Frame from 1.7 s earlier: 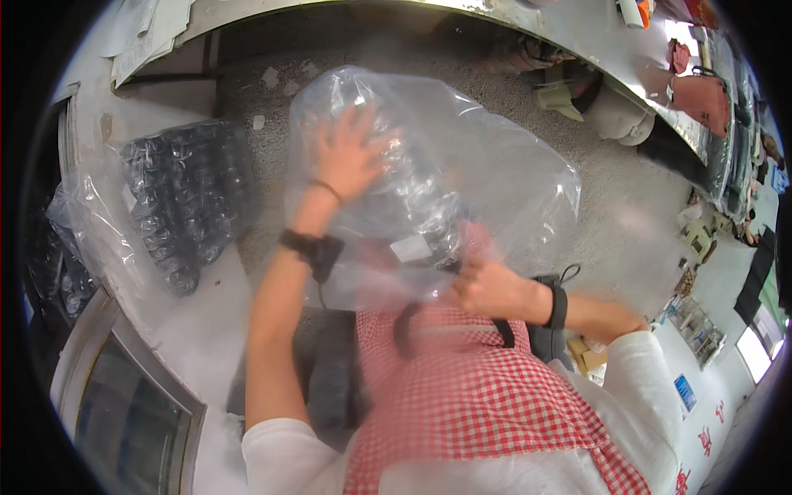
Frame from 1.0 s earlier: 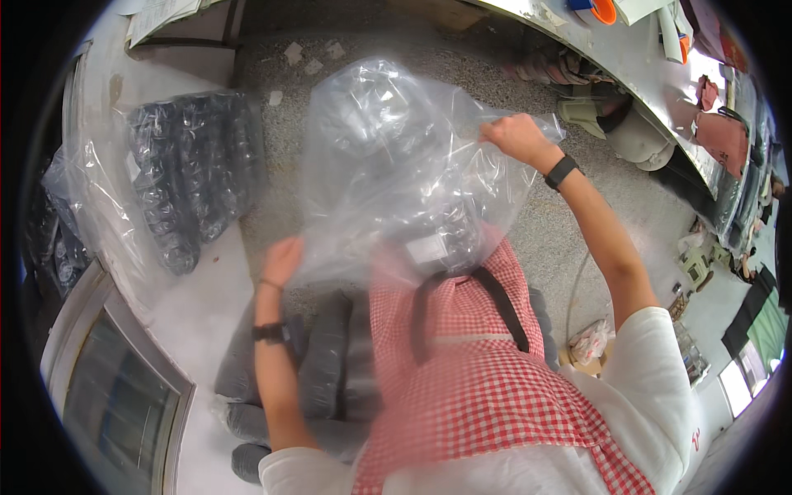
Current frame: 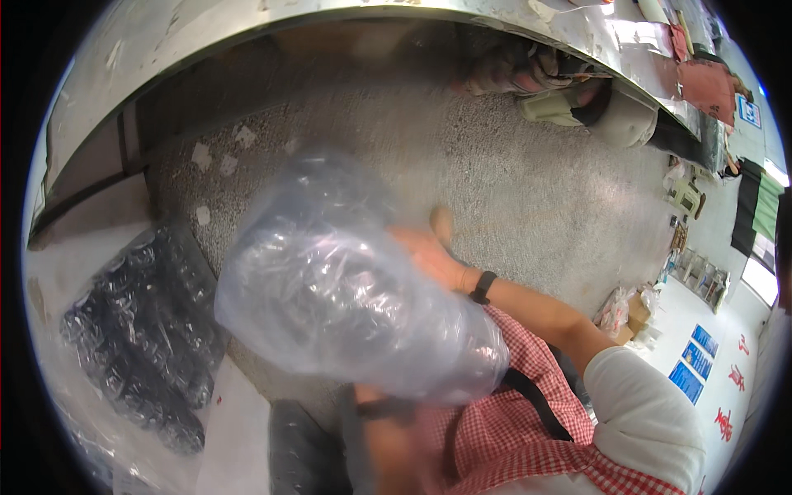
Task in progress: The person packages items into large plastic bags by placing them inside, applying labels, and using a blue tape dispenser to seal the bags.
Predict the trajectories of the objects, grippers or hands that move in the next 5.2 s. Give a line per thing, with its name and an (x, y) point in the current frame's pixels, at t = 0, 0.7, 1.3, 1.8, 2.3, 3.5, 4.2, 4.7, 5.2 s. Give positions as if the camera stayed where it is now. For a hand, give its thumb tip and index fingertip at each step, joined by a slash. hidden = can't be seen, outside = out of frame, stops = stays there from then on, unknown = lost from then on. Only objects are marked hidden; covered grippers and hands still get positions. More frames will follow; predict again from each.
clear plastic bag of dark spools: (353, 291) (385, 300) (345, 331) (397, 271) (391, 309) (433, 306) (425, 277) (425, 292) (491, 411)
blue and orange tape dispenser: outside outside (456, 446) (361, 367) (384, 293) (523, 367) outside outside outside
left hand: (343, 332)/(323, 325) (415, 344)/(413, 316) (373, 406)/(405, 399) (264, 198)/(263, 186) (447, 391)/(445, 386) (407, 306)/(423, 278) (403, 307)/(367, 294) (366, 391)/(367, 371) (514, 425)/(505, 413)
right hand: (404, 250)/(383, 240) outside (520, 469)/(525, 441) (403, 414)/(405, 394) (422, 346)/(412, 320) (516, 366)/(524, 355) (594, 15)/(602, 4) (585, 255)/(550, 236) (593, 467)/(570, 466)

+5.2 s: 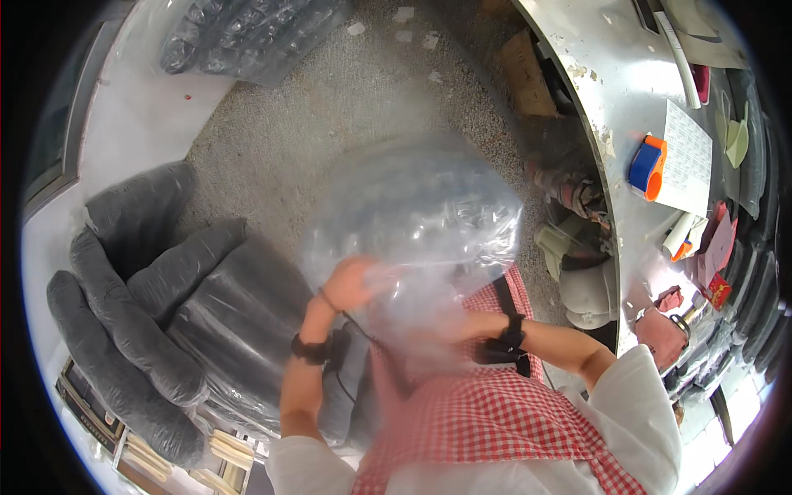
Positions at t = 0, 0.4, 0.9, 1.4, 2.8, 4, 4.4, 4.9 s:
clear plastic bag of dark spools: (415, 229) (383, 233) (372, 214) (391, 207) (370, 283) (348, 251) (359, 261) (407, 268)
left hand: (387, 283)/(390, 271) (343, 269)/(342, 244) (328, 181)/(337, 167) (367, 161)/(374, 158) (349, 240)/(349, 219) (180, 287)/(174, 260) (357, 324)/(359, 314) (393, 210)/(392, 176)
right hand: (435, 349)/(407, 342) (457, 243)/(468, 218) (407, 145)/(407, 131) (389, 158)/(388, 155) (377, 258)/(379, 232) (366, 320)/(379, 319) (389, 342)/(398, 303) (399, 323)/(390, 317)

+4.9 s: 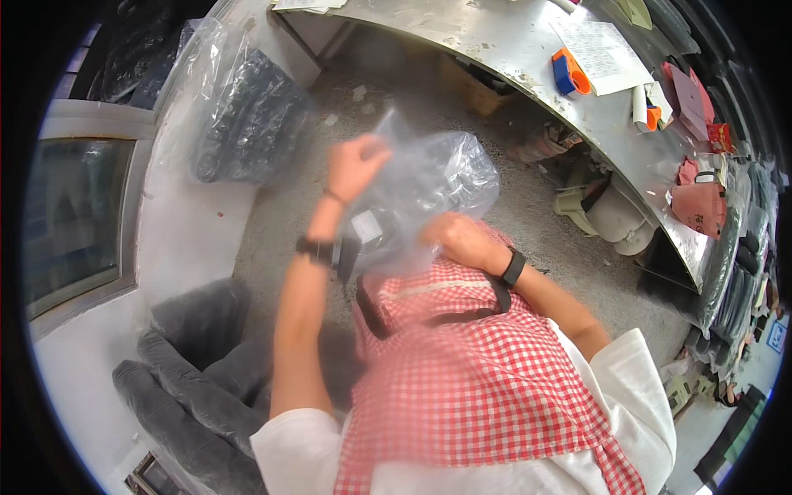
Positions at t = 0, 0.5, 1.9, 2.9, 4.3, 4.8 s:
clear plastic bag of dark spools: (418, 196) (418, 205) (393, 241) (407, 227) (397, 220) (410, 223)
left hand: (388, 156)/(380, 141) (411, 259)/(388, 201) (425, 247)/(420, 229) (424, 281)/(415, 279) (432, 224)/(424, 223) (434, 228)/(436, 239)
right hand: (435, 244)/(426, 241) (439, 235)/(431, 232) (450, 249)/(448, 246) (467, 253)/(464, 253) (445, 236)/(448, 229) (505, 174)/(497, 163)

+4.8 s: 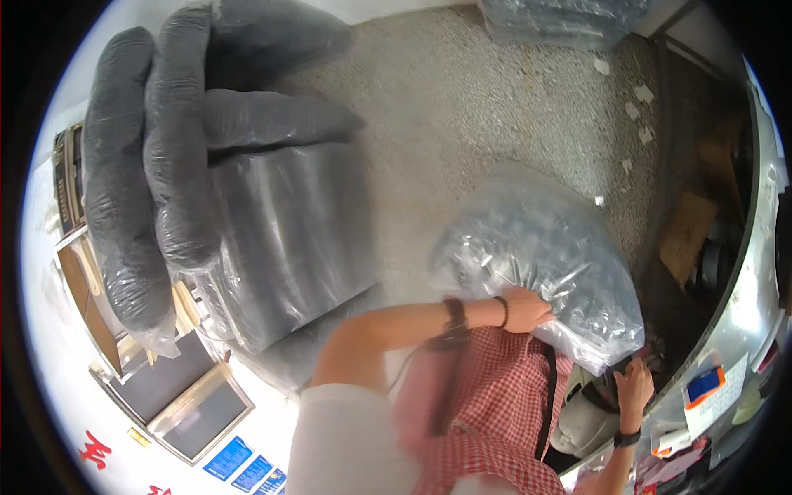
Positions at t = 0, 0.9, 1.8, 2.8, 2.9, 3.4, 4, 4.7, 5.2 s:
clear plastic bag of dark spools: (544, 266) (568, 238) (577, 274) (568, 248) (570, 238) (559, 255) (587, 223) (582, 223) (576, 202)
blue and orange tape dispenser: (704, 386) (704, 386) (704, 386) (630, 267) (626, 304) (631, 263) (579, 311) (589, 184) (528, 281)
left hand: (550, 319)/(535, 315) (557, 253)/(552, 240) (559, 308)/(550, 300) (587, 304)/(580, 292) (597, 286)/(589, 275) (585, 306)/(585, 292) (627, 242)/(609, 223) (541, 214)/(545, 200) (556, 180)/(543, 169)
right hand: (617, 374)/(628, 363) (635, 308)/(645, 310) (658, 347)/(665, 347) (641, 270)/(632, 270) (642, 332)/(629, 322) (643, 266)/(636, 275) (577, 325)/(581, 323) (592, 185)/(588, 195) (519, 299)/(529, 293)

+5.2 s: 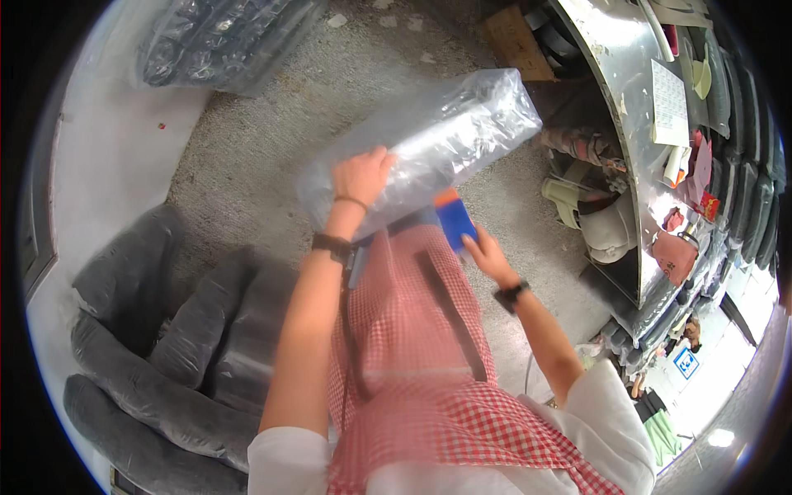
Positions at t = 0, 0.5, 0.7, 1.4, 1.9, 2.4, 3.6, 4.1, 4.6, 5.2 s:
clear plastic bag of dark spools: (421, 148) (426, 149) (433, 158) (430, 148) (438, 169) (418, 148) hidden hidden hidden hidden
blue and orange tape dispenser: (455, 220) (383, 189) (363, 174) (421, 223) (639, 96) (648, 83) stops
clear plastic bag of dark spools: (225, 43) (225, 43) (225, 43) (225, 43) (225, 43) (225, 43) (225, 43) outside outside outside
left hand: (394, 154)/(379, 157) (368, 208)/(354, 205) (379, 219)/(371, 214) (349, 193)/(342, 191) (356, 228)/(336, 196) (329, 258)/(320, 255) unknown
right hand: (464, 238)/(465, 225) (407, 202)/(402, 194) (361, 169)/(373, 171) (401, 236)/(414, 215) (632, 107)/(641, 106) (492, 87)/(495, 79) unknown

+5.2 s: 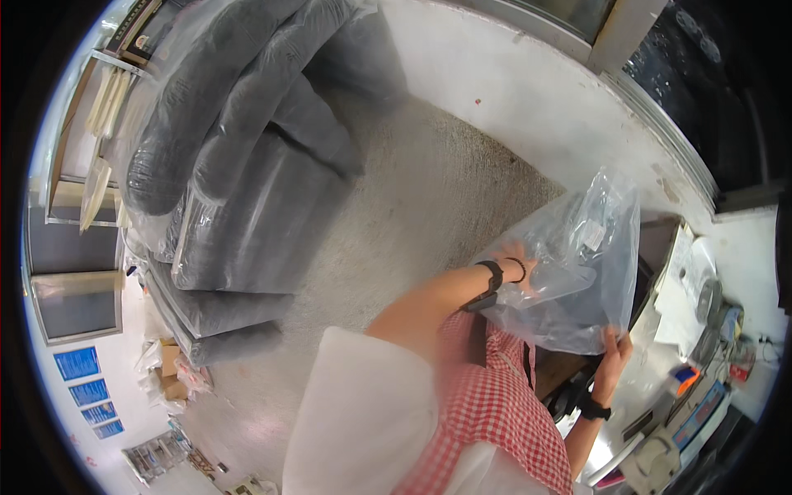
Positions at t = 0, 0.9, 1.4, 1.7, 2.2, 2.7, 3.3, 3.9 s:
clear plastic bag of dark spools: (569, 266) (486, 323) (487, 340) (484, 342) (469, 332) (468, 330) (458, 322) (440, 315)
left hand: (528, 290)/(526, 265) (386, 456)/(391, 448) (387, 331)/(359, 277) (407, 342)/(409, 333) (399, 315)/(426, 282) (475, 358)/(490, 358) (442, 354)/(458, 340) (444, 307)/(446, 301)
right hand: (611, 328)/(606, 331) (554, 417)/(542, 425) (535, 419)/(550, 419) (552, 411)/(578, 394) (534, 423)/(559, 411) (463, 410)/(462, 406) (482, 379)/(493, 362) (502, 340)/(511, 329)

